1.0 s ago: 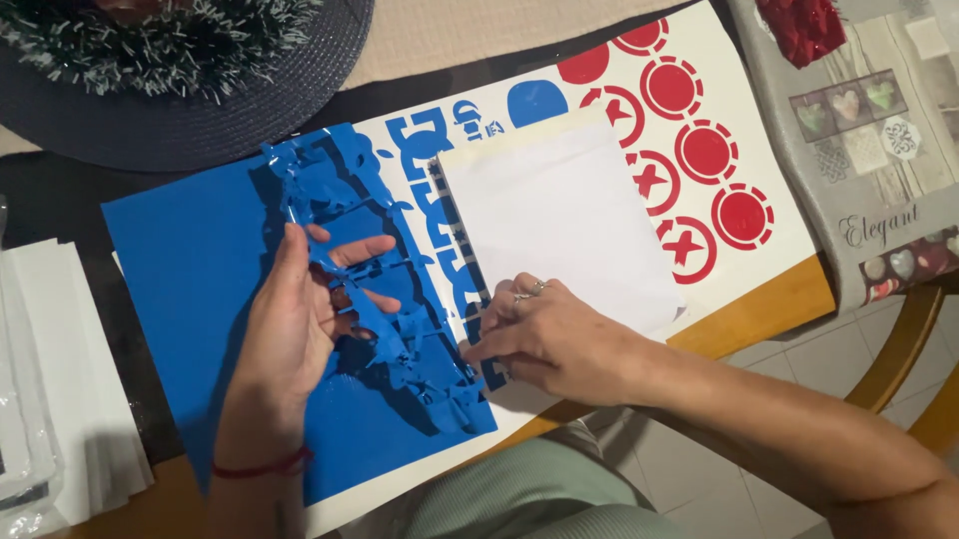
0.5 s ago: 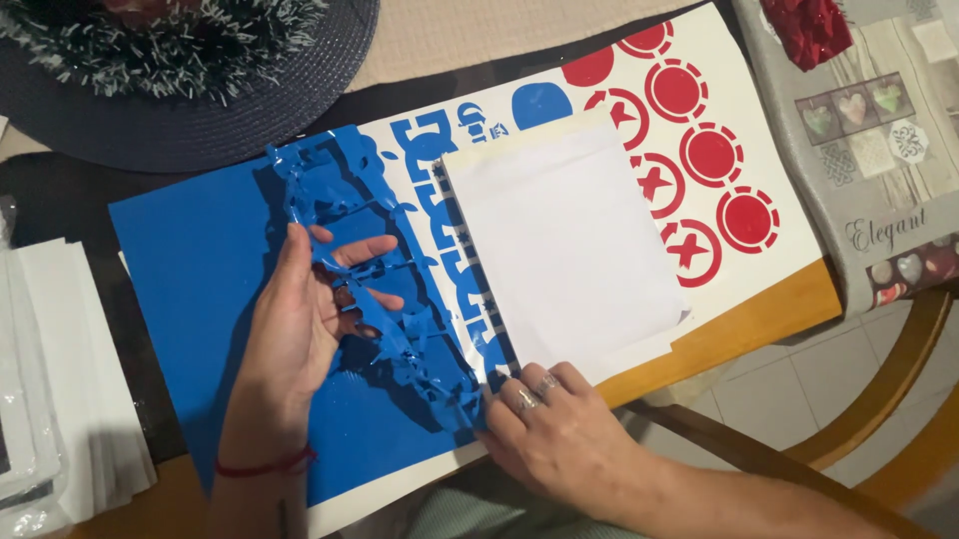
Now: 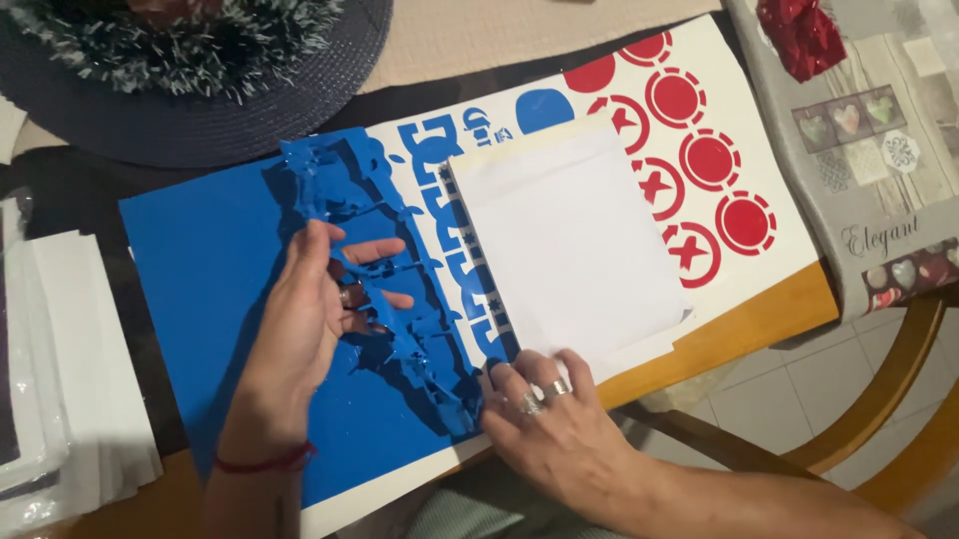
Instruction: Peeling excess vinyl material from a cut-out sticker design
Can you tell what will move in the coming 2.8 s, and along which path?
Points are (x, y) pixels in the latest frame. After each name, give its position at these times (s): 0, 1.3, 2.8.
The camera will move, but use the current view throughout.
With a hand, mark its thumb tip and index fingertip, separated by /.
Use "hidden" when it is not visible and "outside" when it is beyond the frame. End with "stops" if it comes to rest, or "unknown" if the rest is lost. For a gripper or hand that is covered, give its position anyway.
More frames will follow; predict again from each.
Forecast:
left hand: (315, 223)/(349, 230) (326, 223)/(364, 220) (367, 245)/(344, 202)
right hand: (505, 444)/(487, 408) (498, 441)/(487, 425) (474, 277)/(440, 242)

